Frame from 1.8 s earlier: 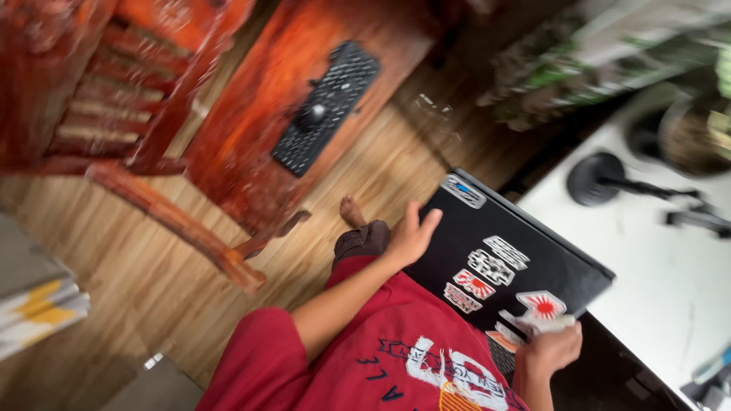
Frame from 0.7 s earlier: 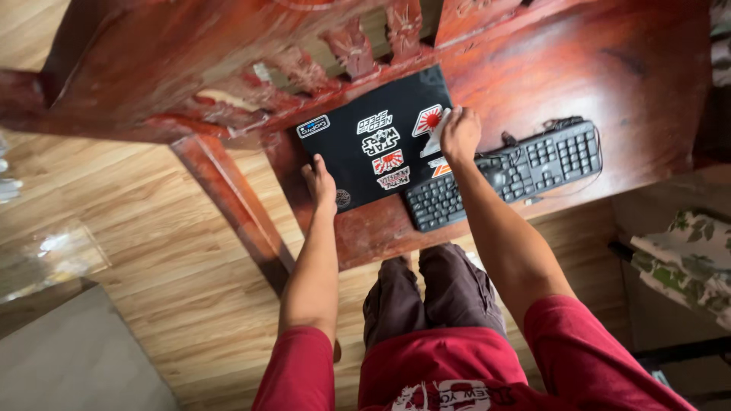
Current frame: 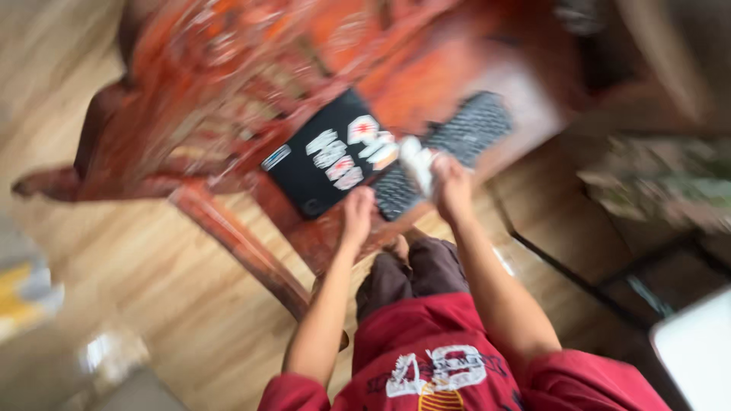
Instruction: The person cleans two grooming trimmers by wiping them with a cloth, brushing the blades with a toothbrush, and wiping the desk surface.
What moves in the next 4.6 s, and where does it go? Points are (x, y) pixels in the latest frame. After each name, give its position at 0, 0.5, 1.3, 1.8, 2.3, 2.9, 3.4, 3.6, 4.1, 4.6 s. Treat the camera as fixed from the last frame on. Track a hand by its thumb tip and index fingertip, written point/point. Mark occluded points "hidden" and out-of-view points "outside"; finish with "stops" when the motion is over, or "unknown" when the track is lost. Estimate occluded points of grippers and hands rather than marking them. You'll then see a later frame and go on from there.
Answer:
white wet wipe: (417, 163) outside outside outside outside outside outside outside outside outside
left hand: (366, 190)/(372, 190) (703, 410)/(684, 401) outside outside outside outside outside outside outside outside
right hand: (437, 159)/(429, 154) outside outside outside outside outside outside outside outside outside

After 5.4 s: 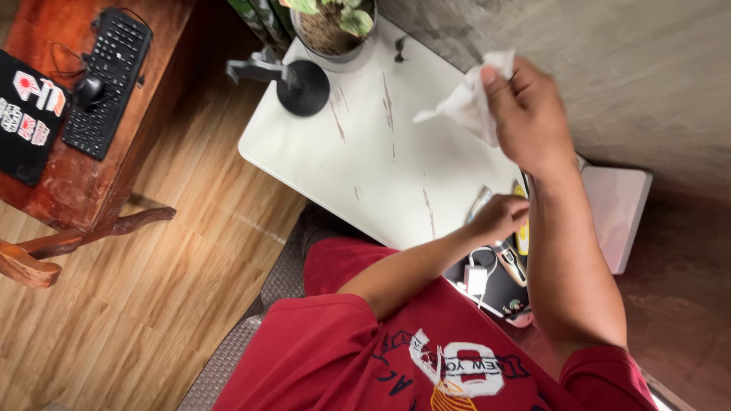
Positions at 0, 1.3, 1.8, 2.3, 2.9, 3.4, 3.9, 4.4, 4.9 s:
white wet wipe: (471, 100) (442, 134) (454, 102) (441, 134) (424, 109) (404, 156) (448, 153) (468, 155) (443, 148)
black laptop charger cable: (402, 48) (470, 160) (476, 170) (415, 163) (417, 173) (404, 130) (413, 162) (430, 176) (512, 200)
left hand: (529, 212)/(524, 216) (477, 197)/(481, 202) (485, 227)/(472, 234) (411, 179)/(422, 169) (414, 192)/(414, 213) (397, 142)/(395, 126) (400, 131)/(416, 129) (429, 156)/(441, 151) (446, 175)/(444, 167)
right hand: (483, 72)/(479, 87) (463, 96)/(452, 110) (465, 64)/(449, 80) (457, 104)/(441, 110) (451, 72)/(433, 78) (413, 151)/(407, 154) (492, 148)/(459, 133) (482, 178)/(475, 141) (450, 149)/(449, 149)

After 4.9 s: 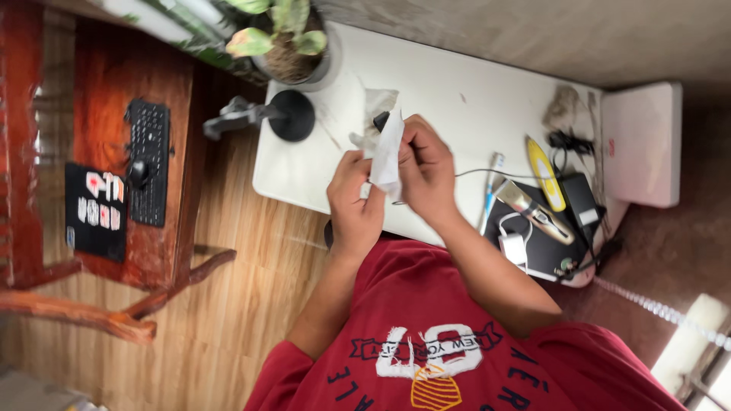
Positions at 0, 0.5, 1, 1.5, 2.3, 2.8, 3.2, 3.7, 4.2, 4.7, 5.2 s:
white wet wipe: (384, 143) (393, 178) (521, 174) (513, 155) (616, 225) (503, 202) (447, 190) (506, 215) (528, 223) (473, 198) (406, 192)
black laptop charger cable: (468, 172) (493, 169) (448, 160) (499, 159) (629, 129) (633, 114) (633, 114) (633, 114) (633, 114) (633, 114) (532, 110)
blue and white toothbrush: (491, 194) (491, 194) (491, 194) (491, 194) (491, 194) (491, 194) (494, 173) (608, 204) (600, 221) stops
yellow trimmer: (545, 175) (545, 175) (545, 175) (545, 175) (545, 175) (545, 175) (545, 175) (545, 175) (542, 163) (560, 192) (560, 192)
crumpled dirty brownish wipe: (562, 108) (562, 108) (562, 108) (562, 108) (562, 108) (562, 108) (562, 108) (562, 108) (562, 108) (562, 108) (541, 124)
left hand: (386, 170)/(382, 163) (350, 157)/(361, 148) (345, 143)/(353, 131) (477, 180)/(462, 172) (599, 181)/(616, 158) (507, 197)/(507, 188) (441, 177)/(444, 173) (509, 203)/(506, 192) (529, 206)/(527, 194) (475, 188)/(474, 175) (402, 180)/(403, 168)
right hand: (391, 141)/(390, 141) (408, 206)/(405, 182) (530, 190)/(529, 173) (540, 157)/(529, 140) (602, 233)/(602, 228) (513, 213)/(517, 201) (491, 189)/(501, 188) (615, 213)/(623, 218) (560, 171)/(573, 159) (565, 142)/(579, 121) (542, 133)/(541, 118)

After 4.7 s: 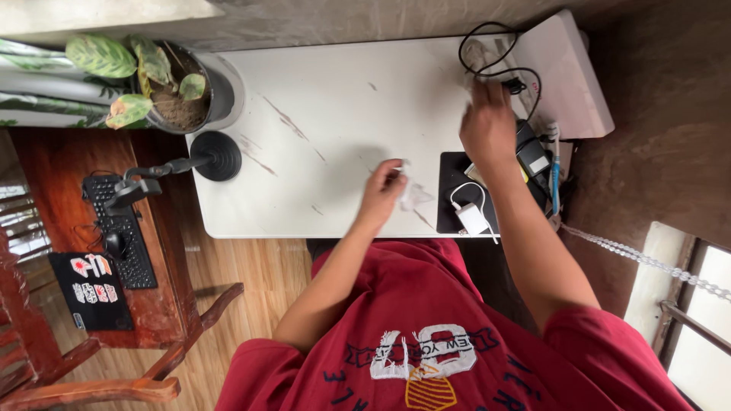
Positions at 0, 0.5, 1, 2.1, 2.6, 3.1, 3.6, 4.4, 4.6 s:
white wet wipe: (410, 190) (340, 207) (355, 173) (262, 226) (166, 209) (96, 176) outside (28, 35) (44, 48)
black laptop charger cable: (500, 63) (440, 85) (441, 73) stops
crumpled dirty brownish wipe: (474, 59) (453, 90) (415, 118) (337, 49) (227, 86) (210, 165) (235, 170) stops
black phone stand with round base: (206, 159) (206, 159) (206, 159) (206, 159) (192, 178) (173, 177) (45, 73) outside (76, 1)
left hand: (408, 180)/(405, 167) (332, 197)/(331, 185) (355, 165)/(362, 154) (260, 195)/(267, 195) (179, 196)/(153, 182) (134, 181)/(131, 176) outside (2, 4)/outside (15, 14)/outside
right hand: (473, 110)/(478, 86) (455, 106)/(449, 91) (422, 125)/(424, 117) (342, 58)/(343, 38) (240, 95)/(229, 80) (236, 181)/(223, 168) (258, 176)/(244, 162) stops

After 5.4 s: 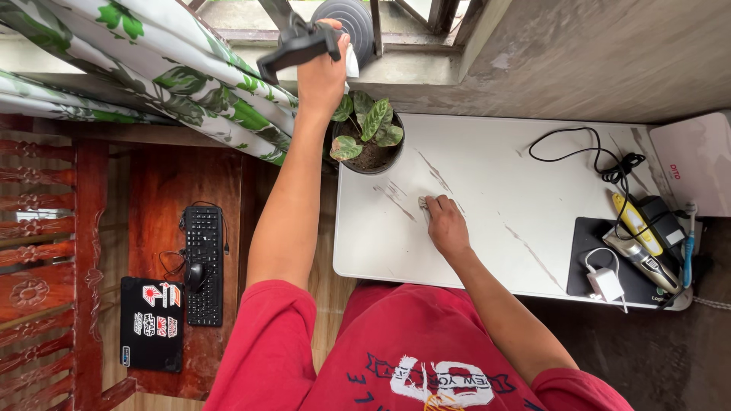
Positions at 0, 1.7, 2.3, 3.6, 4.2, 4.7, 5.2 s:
white wet wipe: (351, 63) (335, 24) (338, 254) (371, 250) (363, 242) (291, 267) (353, 247)
crumpled dirty brownish wipe: (424, 204) (487, 171) (374, 203) (505, 234) (500, 266) (325, 286) (537, 294)
black phone stand with round base: (343, 31) (358, 20) hidden hidden hidden hidden hidden
left hand: (346, 37)/(339, 27) (345, 13)/(332, 11) (332, 236)/(328, 225) (366, 237)/(372, 235) (353, 238)/(359, 235) (278, 267)/(283, 259) (341, 238)/(348, 234)
right hand: (433, 212)/(428, 197) (488, 180)/(485, 166) (374, 218)/(370, 209) (493, 240)/(496, 226) (490, 284)/(493, 266) (332, 279)/(330, 274) (549, 295)/(547, 289)

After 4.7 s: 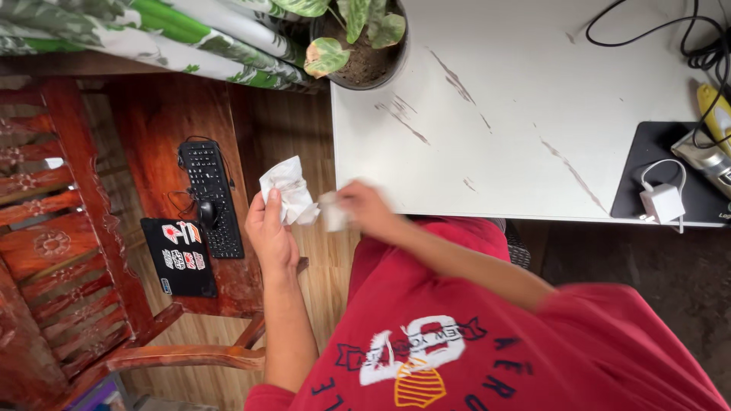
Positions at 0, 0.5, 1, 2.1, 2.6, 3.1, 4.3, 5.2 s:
white wet wipe: (289, 191) (358, 161) (387, 159) (588, 167) (397, 192) (475, 71) (476, 103) (676, 114)
crumpled dirty brownish wipe: (332, 211) (582, 198) (410, 192) hidden hidden hidden hidden hidden
left hand: (273, 192)/(278, 183) (342, 152)/(350, 147) (368, 152)/(372, 144) (499, 205)/(506, 189) (391, 174)/(396, 162) (337, 178)/(338, 165) (414, 161)/(413, 130) (445, 165)/(436, 132)
right hand: (340, 203)/(338, 198) (597, 197)/(594, 192) (413, 184)/(406, 180) (602, 191)/(609, 164) (391, 213)/(401, 172) (429, 117)/(462, 77) (442, 154)/(468, 113) (600, 135)/(655, 114)

